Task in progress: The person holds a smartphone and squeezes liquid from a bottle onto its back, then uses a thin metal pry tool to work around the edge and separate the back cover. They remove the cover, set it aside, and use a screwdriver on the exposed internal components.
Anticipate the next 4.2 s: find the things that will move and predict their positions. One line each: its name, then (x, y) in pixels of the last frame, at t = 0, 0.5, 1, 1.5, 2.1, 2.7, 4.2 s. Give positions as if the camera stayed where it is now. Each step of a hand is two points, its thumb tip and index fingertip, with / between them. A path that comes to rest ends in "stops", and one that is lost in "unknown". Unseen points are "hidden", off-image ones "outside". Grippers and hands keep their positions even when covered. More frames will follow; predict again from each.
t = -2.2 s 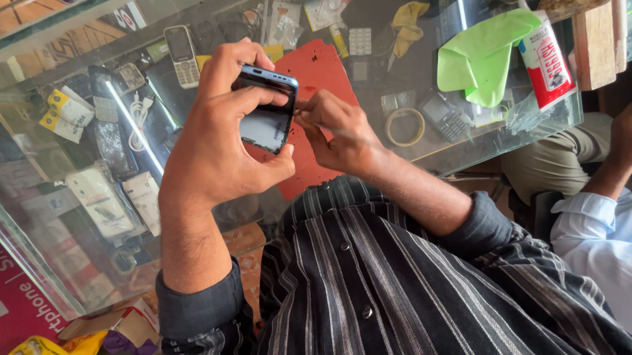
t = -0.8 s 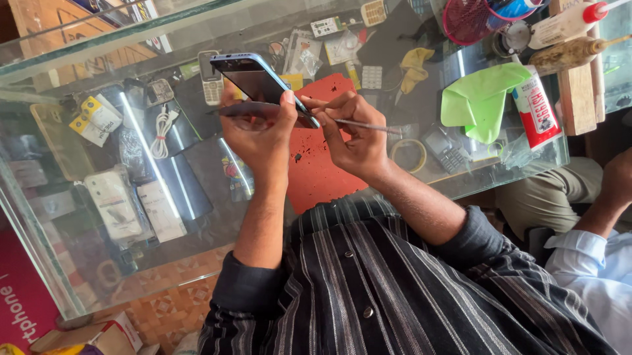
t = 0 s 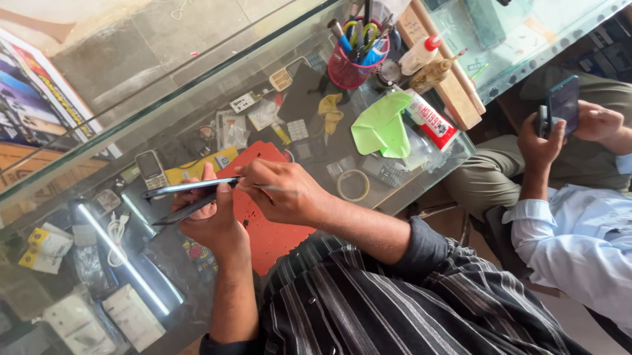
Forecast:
light blue smartphone: (193, 187) (201, 171) (202, 165) (207, 162) (218, 156) (255, 150) (308, 191)
phone back cover: (188, 209) (202, 195) (202, 192) (203, 192) (214, 186) (249, 183) (286, 206)
thin metal pry tool: (272, 188) (284, 165) (277, 150) (282, 129) (268, 143) (310, 149) (293, 135)
left hand: (223, 182)/(200, 190) (237, 177)/(202, 182) (236, 177)/(205, 177) (237, 180)/(206, 178) (251, 177)/(217, 172) (277, 177)/(240, 164) (297, 199)/(270, 159)
right hand: (249, 189)/(252, 184) (256, 172)/(264, 169) (254, 167)/(261, 162) (258, 164)/(268, 160) (260, 169)/(266, 162) (285, 173)/(287, 168) (320, 159)/(305, 159)

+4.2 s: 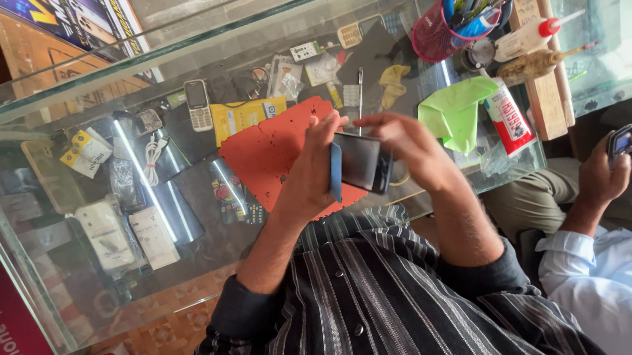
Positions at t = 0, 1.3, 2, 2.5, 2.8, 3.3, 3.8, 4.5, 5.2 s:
light blue smartphone: (361, 163) (336, 167) (358, 149) (337, 159) (335, 161) (336, 158) (337, 155) (333, 153) (319, 146)
phone back cover: (336, 173) (312, 208) (330, 169) (289, 189) (289, 190) (309, 180) (300, 175) (278, 176) (298, 151)
left hand: (347, 168)/(333, 118) (322, 170)/(328, 150) (309, 175)/(284, 130) (315, 171)/(312, 160) (308, 173)/(306, 166) (301, 183)/(300, 169) (299, 171)/(296, 165) (289, 166)/(289, 159) (301, 161)/(294, 142)
right hand: (385, 132)/(364, 128) (336, 168)/(331, 150) (344, 145)/(349, 126) (326, 156)/(337, 146) (328, 158)/(334, 147) (326, 155)/(331, 143) (329, 152)/(332, 140) (330, 150)/(329, 139) (313, 156)/(313, 116)

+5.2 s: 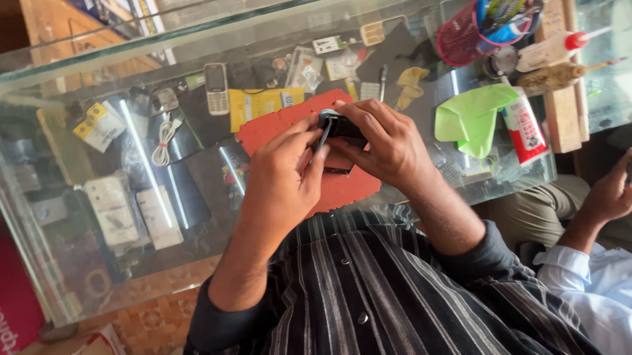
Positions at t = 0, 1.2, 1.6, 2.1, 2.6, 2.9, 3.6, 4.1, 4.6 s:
light blue smartphone: (343, 136) (328, 172) (330, 160) (333, 167) (326, 166) (334, 160) (320, 175) (280, 182) (308, 166)
phone back cover: (323, 138) (337, 175) (345, 156) (363, 170) (364, 167) (372, 168) (379, 133) (407, 80) (339, 64)
left hand: (325, 149)/(319, 129) (326, 184)/(320, 110) (332, 184)/(321, 110) (346, 189)/(325, 113) (337, 188)/(322, 114) (346, 184)/(333, 115) (320, 193)/(343, 142) (264, 194)/(311, 148) (295, 160)/(317, 128)
right hand: (335, 146)/(341, 104) (326, 180)/(326, 107) (342, 148)/(342, 107) (347, 145)/(348, 134) (346, 143)/(345, 108) (351, 136)/(347, 105) (366, 130)/(350, 118) (407, 42)/(402, 16) (340, 74)/(364, 34)

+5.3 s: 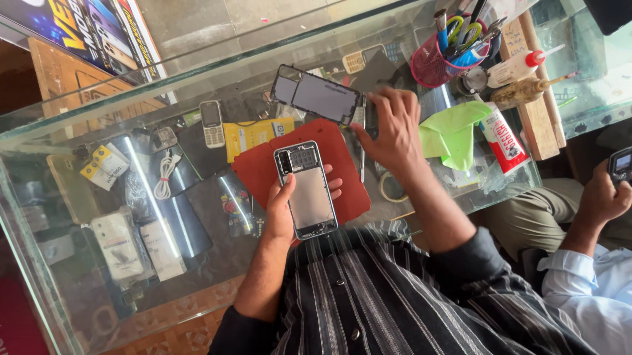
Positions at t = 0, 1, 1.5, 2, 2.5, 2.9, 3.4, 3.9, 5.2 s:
light blue smartphone: (306, 190) (317, 189) (321, 193) (321, 193) (322, 193) (309, 189) (295, 175) stops
phone back cover: (315, 95) (380, 70) stops
black camera lens cover: (284, 163) (298, 162) (298, 165) (297, 168) (297, 170) (278, 169) (256, 163) (263, 163) (315, 178)
left hand: (287, 174)/(314, 159) (279, 174)/(325, 171) (282, 182)/(310, 156) (280, 177)/(320, 161) (291, 172)/(319, 172) (270, 172)/(314, 161) (252, 167)/(294, 143) (252, 170)/(294, 139) (287, 209)/(299, 213)
right hand: (358, 132)/(369, 98) (313, 162)/(313, 150) (303, 160)/(305, 156) (306, 161)/(309, 150) (309, 169)/(312, 160) (356, 153)/(350, 153) (341, 209)/(343, 195) (350, 193)/(352, 189) (398, 164)/(407, 140)

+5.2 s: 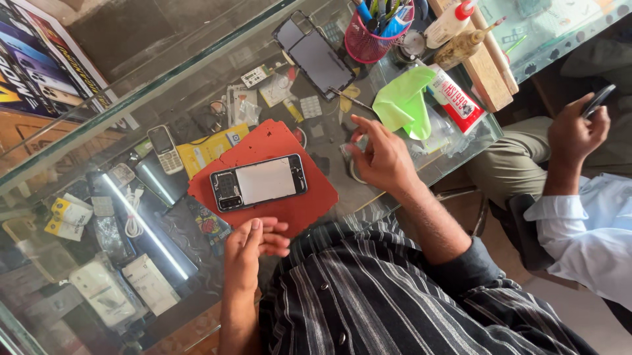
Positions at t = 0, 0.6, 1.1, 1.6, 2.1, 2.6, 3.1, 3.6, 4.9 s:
light blue smartphone: (259, 182) (259, 182) (259, 182) (259, 182) (296, 167) stops
small blue screwdriver: hidden hidden hidden hidden hidden hidden (403, 81) (345, 199) hidden
left hand: (255, 220)/(270, 220) (246, 210)/(222, 207) (238, 210)/(205, 206) (281, 200)/(244, 185) (308, 185)/(276, 157) (307, 193)/(273, 159) (231, 183)/(229, 174) (290, 215)/(284, 214) (283, 173)/(278, 172)
right hand: (354, 149)/(357, 123) (422, 104)/(414, 85) (371, 123)/(370, 106) (370, 113)/(368, 107) (369, 105)/(369, 97) (379, 35)/(376, 29) (404, 72)/(405, 60) (333, 199)/(333, 185) (336, 111)/(333, 84)

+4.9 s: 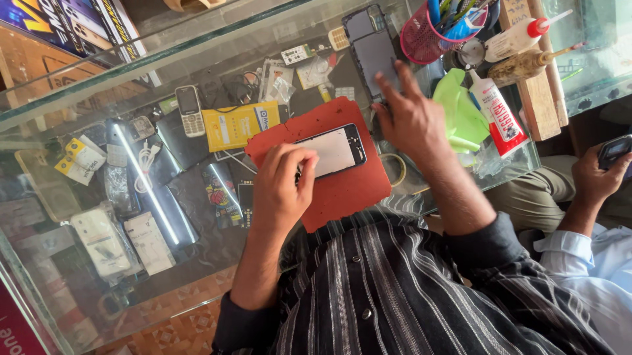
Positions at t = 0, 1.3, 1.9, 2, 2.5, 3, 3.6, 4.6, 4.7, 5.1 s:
light blue smartphone: (324, 154) (322, 157) (312, 159) (312, 159) (341, 155) (341, 156) (339, 153) stops
phone back cover: (374, 54) (378, 91) stops
small blue screwdriver: hidden (436, 103) (402, 123) (387, 160) (373, 171) (356, 144) (352, 163) (412, 105) (406, 102) (356, 156)
black camera lens cover: hidden (291, 180) (287, 184) (287, 184) (317, 182) (317, 182) (315, 179) (395, 101) (387, 100) (384, 102)
green cleaning cloth: (459, 111) (448, 75) (441, 93) stops
left hand: (314, 160)/(309, 157) (321, 192)/(294, 148) (295, 202)/(258, 145) (292, 201)/(262, 147) (321, 198)/(303, 162) (325, 196)/(317, 175) (314, 188)/(307, 174) (319, 198)/(290, 147) (319, 195)/(291, 144) (318, 191)/(290, 143)
right hand: (377, 106)/(380, 78) (426, 99)/(439, 90) (404, 136)/(400, 113) (388, 156)/(397, 135) (367, 180)/(391, 161) (348, 155)/(375, 124) (342, 170)/(334, 154) (399, 105)/(402, 103) (401, 101)/(405, 93) (352, 161)/(368, 139)

